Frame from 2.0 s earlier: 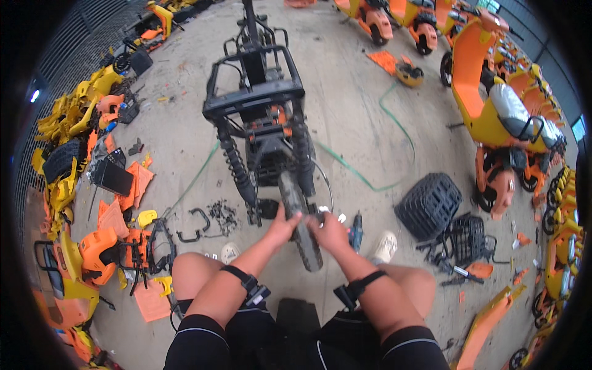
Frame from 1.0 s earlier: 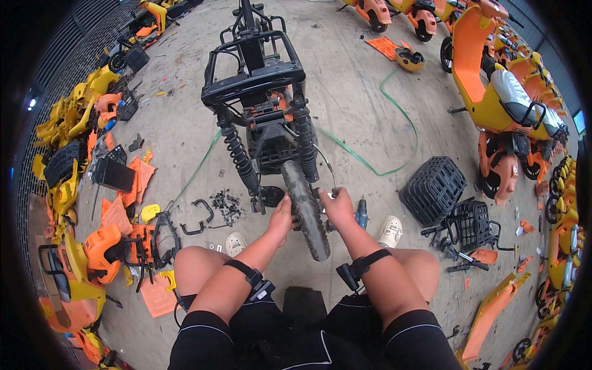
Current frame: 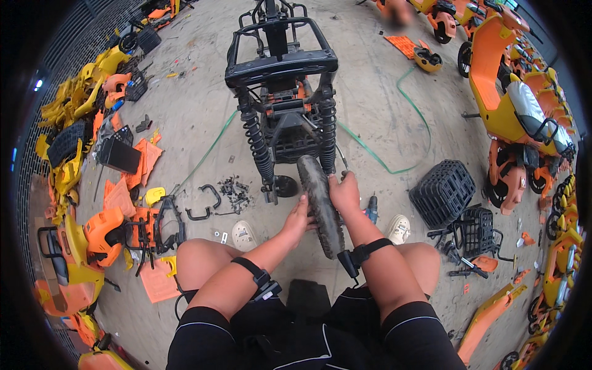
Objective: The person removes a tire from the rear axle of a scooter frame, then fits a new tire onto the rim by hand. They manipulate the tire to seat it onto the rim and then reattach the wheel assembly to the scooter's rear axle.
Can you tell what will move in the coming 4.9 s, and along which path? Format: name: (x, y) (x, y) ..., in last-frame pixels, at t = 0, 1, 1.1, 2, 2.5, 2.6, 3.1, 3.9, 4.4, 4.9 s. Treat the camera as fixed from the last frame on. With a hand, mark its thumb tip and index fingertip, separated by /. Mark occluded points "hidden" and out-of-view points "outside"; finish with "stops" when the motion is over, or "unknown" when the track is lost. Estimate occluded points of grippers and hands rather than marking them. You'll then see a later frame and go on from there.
right hand: (321, 177)/(339, 175) (318, 199)/(337, 183) (324, 196)/(344, 181) (326, 204)/(342, 196) (326, 195)/(340, 195) (323, 197)/(338, 195) (321, 205)/(333, 203) (326, 208)/(338, 206) (320, 219)/(333, 201) (320, 212)/(332, 199)

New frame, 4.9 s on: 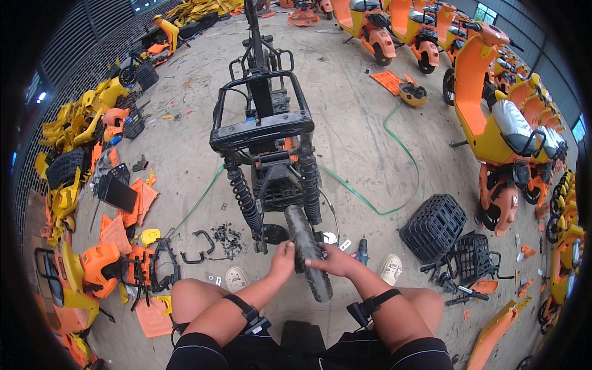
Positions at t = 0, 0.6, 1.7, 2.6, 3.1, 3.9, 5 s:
black scooter wheel with tire: (308, 253) (308, 253) (308, 249) (309, 252) (308, 251) (307, 252) (290, 260)
left hand: (296, 245)/(291, 241) (297, 238)/(295, 242) (304, 247)/(303, 247) (306, 248)/(304, 249) (309, 252)/(303, 250) (301, 248)/(300, 251) (285, 260)/(272, 260)
right hand: (307, 260)/(320, 246) (310, 248)/(323, 246) (318, 238)/(330, 240) (320, 241)/(330, 240) (329, 234)/(332, 236) (311, 275)/(324, 265) (301, 291)/(317, 273)

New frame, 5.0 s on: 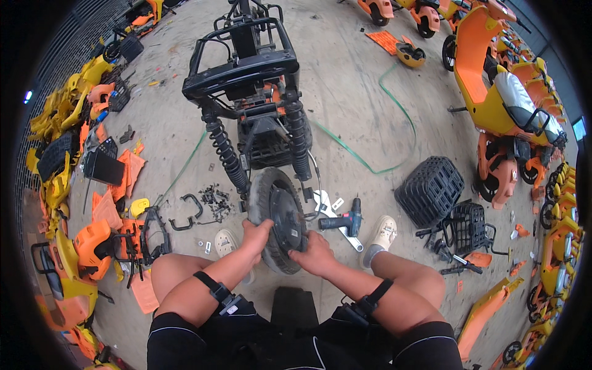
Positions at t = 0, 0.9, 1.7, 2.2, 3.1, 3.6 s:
black scooter wheel with tire: (278, 220) (273, 220) (277, 221) (283, 227) (290, 228) (283, 226)
left hand: (272, 220)/(259, 220) (252, 227)/(235, 221) (268, 227)/(250, 221) (289, 246)/(266, 240) (301, 250)/(274, 245) (290, 243)/(264, 239)
right hand: (290, 254)/(307, 233) (293, 261)/(300, 253) (306, 255)/(312, 249) (316, 226)/(318, 220) (318, 224)/(319, 225) (311, 221)/(313, 223)

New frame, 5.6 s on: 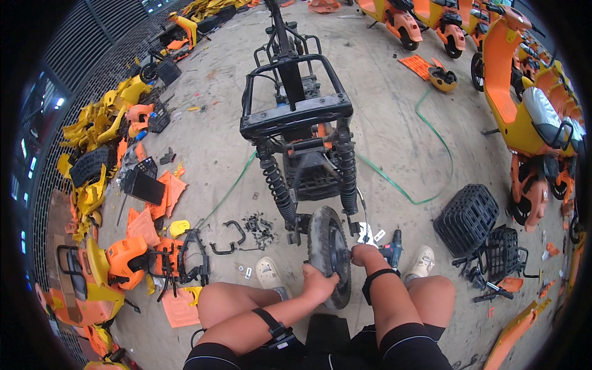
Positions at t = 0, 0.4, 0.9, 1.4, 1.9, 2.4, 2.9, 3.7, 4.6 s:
black scooter wheel with tire: (329, 257) (327, 257) (324, 257) (322, 255) (319, 253) (315, 251) (325, 247) (320, 239) (318, 236)
left hand: (337, 274)/(311, 269) (332, 275)/(309, 270) (323, 269)/(303, 264) (320, 266)/(300, 261) (315, 260)/(296, 252) (308, 259)/(290, 250) (319, 252)/(303, 240) (316, 239)/(298, 224) (298, 228)/(271, 214)
right hand: (355, 258)/(356, 258) (351, 254)/(353, 253) (348, 252)/(349, 253) (346, 248)/(348, 251) (344, 250)/(343, 253) (338, 252)/(338, 252) (346, 256)/(345, 254) (339, 249)/(338, 248) (348, 248)/(344, 241)

